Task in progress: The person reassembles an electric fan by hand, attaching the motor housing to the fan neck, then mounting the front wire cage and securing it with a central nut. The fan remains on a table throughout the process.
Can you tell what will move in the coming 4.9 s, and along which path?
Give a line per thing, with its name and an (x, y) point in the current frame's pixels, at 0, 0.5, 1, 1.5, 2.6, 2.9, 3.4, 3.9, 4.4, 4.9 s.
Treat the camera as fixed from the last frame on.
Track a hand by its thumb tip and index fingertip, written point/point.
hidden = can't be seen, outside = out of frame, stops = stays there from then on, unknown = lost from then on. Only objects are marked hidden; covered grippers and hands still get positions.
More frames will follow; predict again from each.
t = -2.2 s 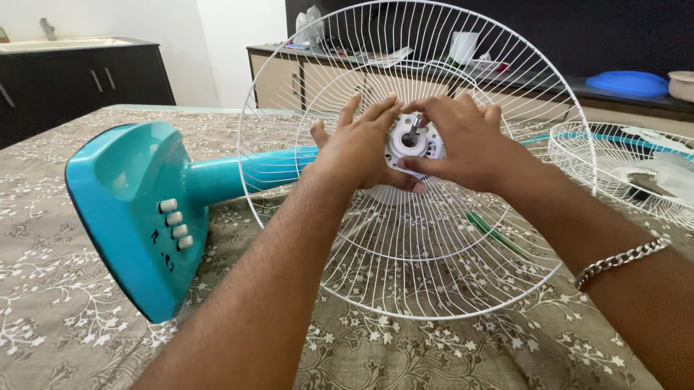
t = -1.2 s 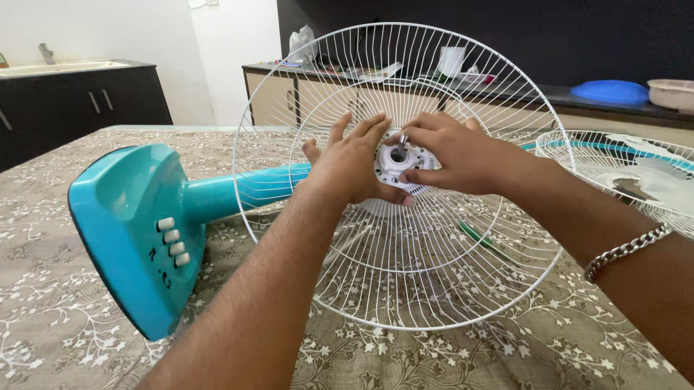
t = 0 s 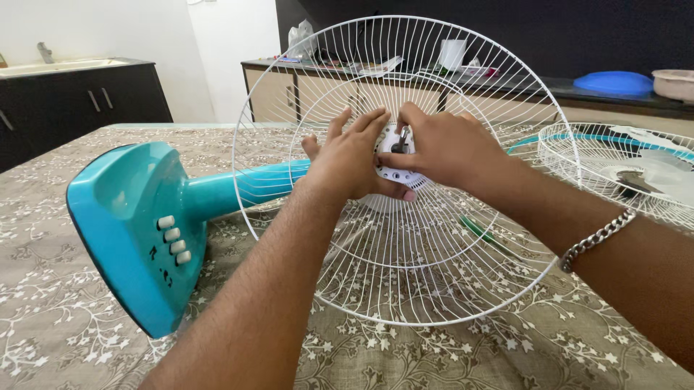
right hand: (382, 166)/(411, 137) (385, 177)/(400, 131) (403, 187)/(396, 135) (386, 176)/(434, 172) (412, 180)/(402, 135) (384, 175)/(422, 156) (414, 177)/(407, 139) (394, 174)/(428, 150) (403, 181)/(398, 132) (409, 178)/(422, 139)

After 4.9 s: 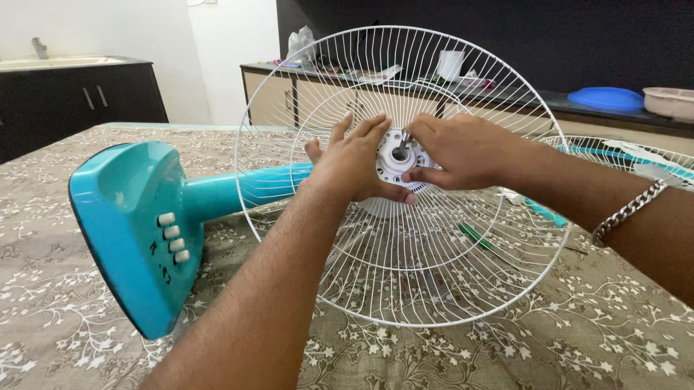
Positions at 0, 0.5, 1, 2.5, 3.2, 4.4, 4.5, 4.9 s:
left hand: (412, 212)/(385, 122) (416, 210)/(388, 121) (415, 212)/(386, 121) (414, 214)/(386, 121) (412, 214)/(387, 124) (401, 219)/(388, 123) (400, 219)/(388, 124) (309, 142)/(269, 102)
right hand: (406, 182)/(419, 145) (383, 169)/(423, 170) (425, 168)/(418, 143) (420, 162)/(413, 145) (412, 180)/(413, 140) (387, 183)/(412, 157) (388, 183)/(413, 160) (447, 153)/(491, 120)

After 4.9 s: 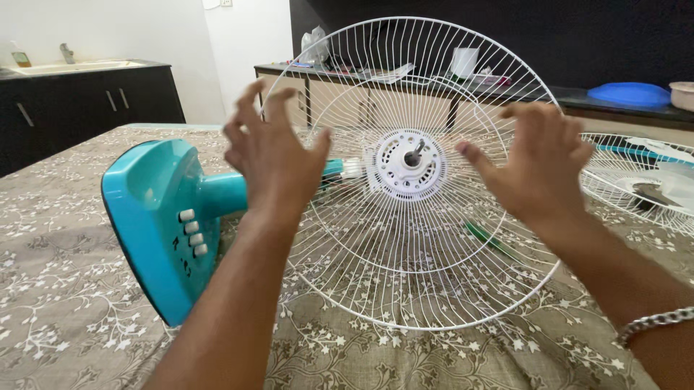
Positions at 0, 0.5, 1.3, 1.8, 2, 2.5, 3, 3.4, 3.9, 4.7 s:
left hand: (326, 142)/(287, 103) (268, 123)/(271, 130) (426, 199)/(383, 152) (435, 173)/(392, 153) (434, 176)/(393, 149) (438, 169)/(408, 137) (424, 188)/(418, 146) (411, 188)/(427, 148) (327, 103)/(315, 104) (260, 141)/(264, 132)
right hand: (464, 154)/(510, 120) (570, 154)/(540, 172) (428, 167)/(427, 147) (421, 156)/(416, 145) (423, 161)/(416, 146) (421, 147)/(416, 136) (420, 150)/(416, 139) (419, 156)/(418, 145) (471, 136)/(480, 126) (575, 165)/(545, 180)

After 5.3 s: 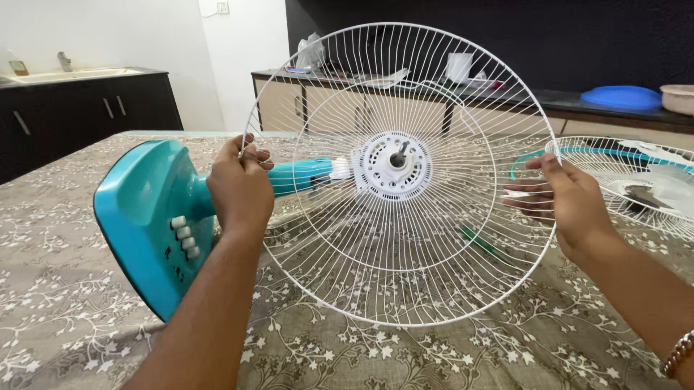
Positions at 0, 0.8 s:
left hand: (249, 150)/(253, 141) (340, 141)/(323, 120)
right hand: (552, 155)/(525, 168) (626, 242)/(658, 214)

